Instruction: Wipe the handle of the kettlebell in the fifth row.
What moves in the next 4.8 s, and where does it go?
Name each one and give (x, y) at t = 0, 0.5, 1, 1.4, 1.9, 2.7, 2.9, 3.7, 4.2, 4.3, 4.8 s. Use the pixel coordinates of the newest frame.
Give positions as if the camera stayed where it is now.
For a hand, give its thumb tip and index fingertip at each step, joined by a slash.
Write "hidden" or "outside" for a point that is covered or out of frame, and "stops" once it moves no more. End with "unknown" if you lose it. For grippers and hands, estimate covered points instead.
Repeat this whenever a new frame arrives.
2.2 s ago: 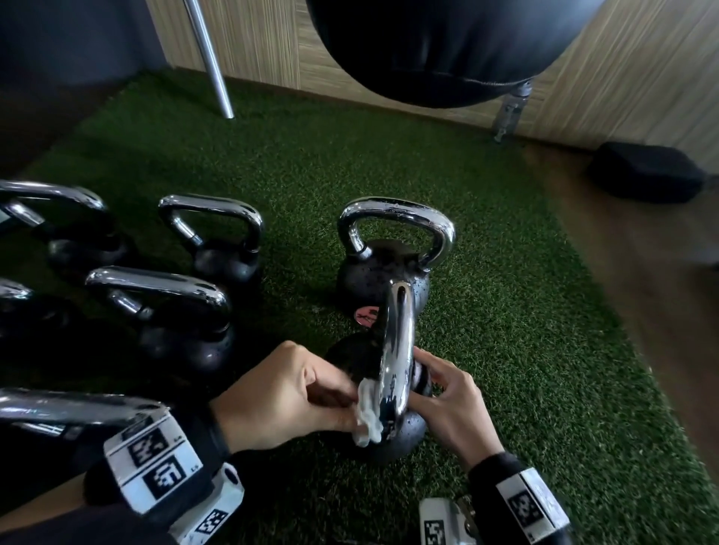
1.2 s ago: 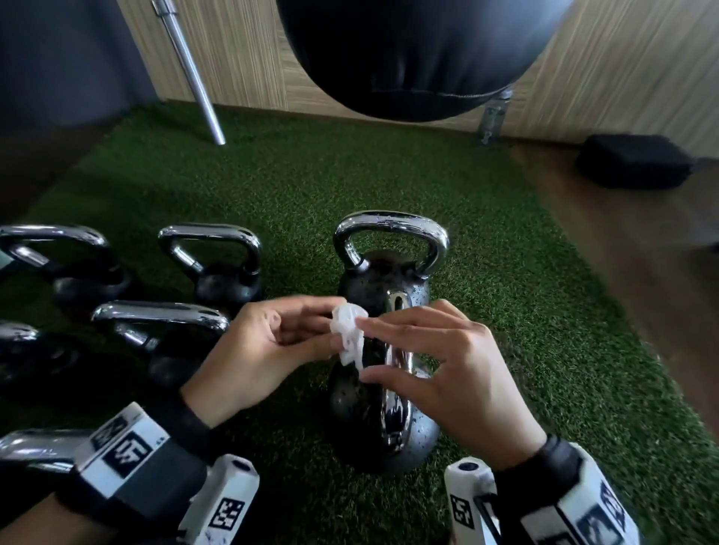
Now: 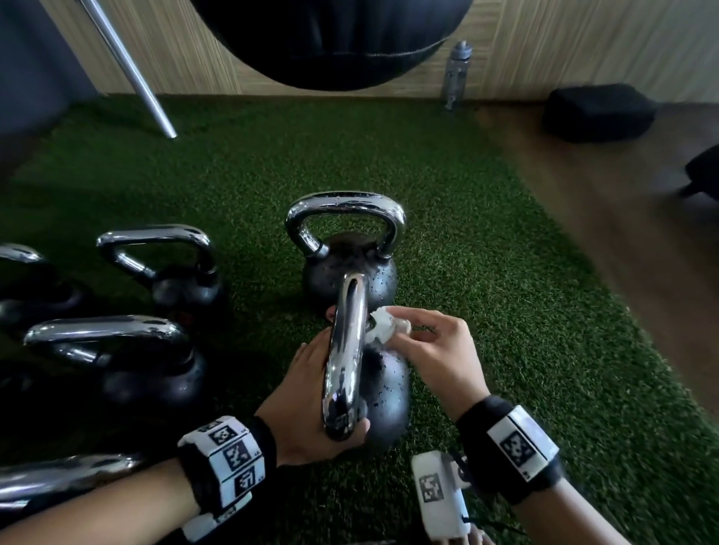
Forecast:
crumpled white wipe: (384, 326) (379, 324) (379, 286) (365, 293) (353, 414) (358, 395) (355, 392) (364, 335) (374, 302) (373, 302) (377, 312)
left hand: (374, 419)/(360, 324) (348, 454)/(358, 342) (351, 457)/(354, 332) (352, 455)/(346, 330) (350, 455)/(351, 338) unknown
right hand: (386, 336)/(383, 313) (363, 324)/(377, 300) (374, 294)/(375, 270) (370, 301)/(362, 282) (341, 433)/(357, 405) (343, 391)/(331, 381) (347, 408)/(341, 407) (349, 343)/(361, 319) (361, 304)/(379, 301) (366, 304)/(378, 299) (353, 317)/(372, 290)

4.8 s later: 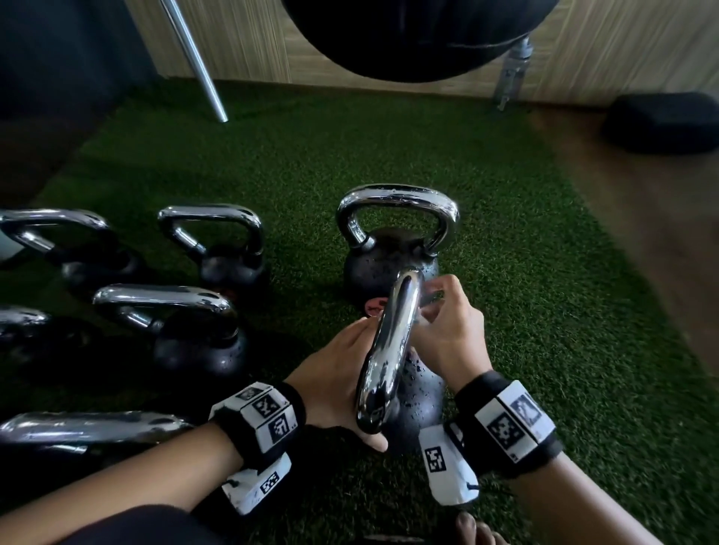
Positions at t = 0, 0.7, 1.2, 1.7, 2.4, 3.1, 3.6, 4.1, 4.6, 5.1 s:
crumpled white wipe: (425, 309) (430, 286) (480, 334) (505, 357) (474, 196) (426, 193) (466, 212) (460, 243) (468, 252) (432, 156)
black kettlebell with chrome handle: (395, 371) (403, 366) (399, 381) (396, 387) (397, 360) stops
left hand: (383, 451)/(398, 323) (428, 405)/(393, 335) (377, 389)/(390, 326) (385, 348)/(374, 335) (418, 308)/(411, 235) (418, 303)/(412, 238) (418, 304)/(412, 238) (420, 305)/(413, 237) (392, 267)/(412, 243) (424, 135)/(443, 165)
right hand: (401, 311)/(421, 286) (412, 291)/(392, 273) (465, 336)/(448, 297) (467, 381)/(453, 322) (458, 203)/(463, 174) (433, 190)/(415, 192) (469, 211)/(453, 208) (451, 245)/(455, 237) (463, 256)/(454, 243) (431, 162)/(442, 135)

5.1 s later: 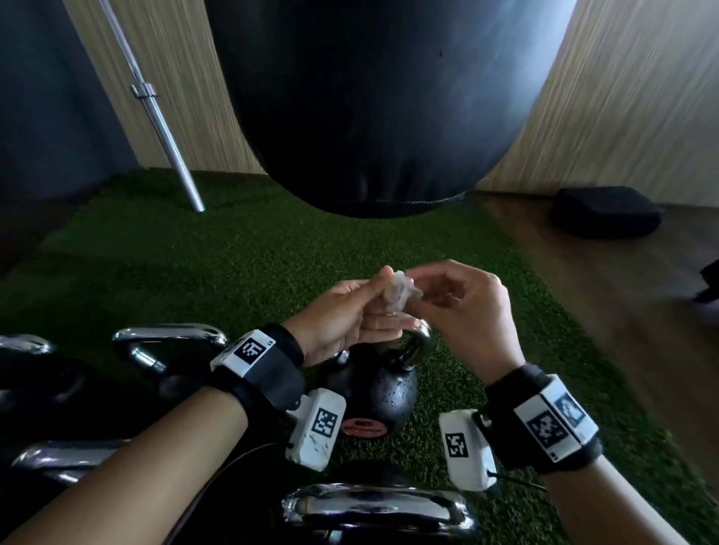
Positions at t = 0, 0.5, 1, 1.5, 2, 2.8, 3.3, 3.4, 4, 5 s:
crumpled white wipe: (400, 292) (361, 296) (346, 309) (303, 326) (318, 361) (355, 321) (357, 325) (357, 323) (358, 302) (358, 388)
left hand: (390, 274)/(412, 295) (364, 301)/(364, 270) (345, 312)/(349, 296) (301, 321)/(317, 327) (315, 349)/(327, 366) (359, 324)/(354, 343) (361, 326)/(359, 324) (358, 320)/(358, 329) (359, 304)/(361, 300) (357, 393)/(356, 379)
right hand: (399, 299)/(408, 275) (423, 369)/(428, 324) (392, 377)/(409, 364) (390, 374)/(407, 361) (389, 374)/(405, 358) (417, 420)/(388, 395) (361, 372)/(367, 350) stops

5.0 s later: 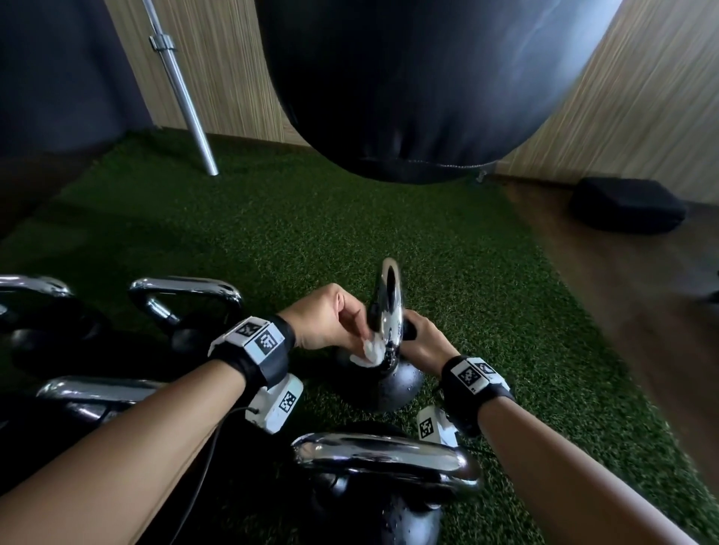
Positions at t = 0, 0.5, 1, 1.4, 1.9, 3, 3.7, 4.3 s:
crumpled white wipe: (370, 352) (367, 368) (382, 266) (411, 270) (436, 288) (402, 294) (405, 265) (393, 298)
left hand: (368, 356)/(368, 342) (368, 368)/(367, 358) (379, 273)/(376, 256) (381, 287)/(413, 260) (402, 399)/(376, 303) (391, 374)/(377, 308) (389, 374)/(382, 306) (389, 372)/(382, 304)
right hand: (374, 344)/(382, 317) (375, 343)/(382, 319) (405, 279)/(407, 250) (413, 274)/(419, 260) (438, 292)/(440, 283) (396, 299)/(401, 288) (409, 270)/(405, 257) (398, 308)/(402, 296)

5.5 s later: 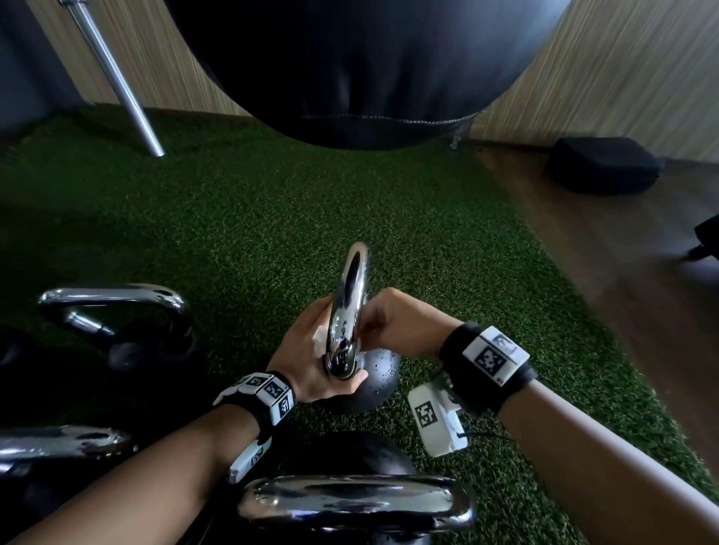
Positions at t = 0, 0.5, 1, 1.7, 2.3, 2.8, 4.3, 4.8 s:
crumpled white wipe: (321, 340) (366, 311) (370, 279) (375, 263) (379, 250) hidden hidden hidden
left hand: (367, 370)/(355, 300) (363, 372)/(353, 308) (363, 372)/(349, 297) (364, 369)/(347, 299) (325, 387)/(337, 294) (358, 336)/(342, 308) unknown
right hand: (354, 346)/(341, 345) (355, 328)/(344, 314) (354, 295)/(362, 280) (363, 279)/(372, 271) (380, 253)/(358, 228) (365, 260)/(346, 253) unknown

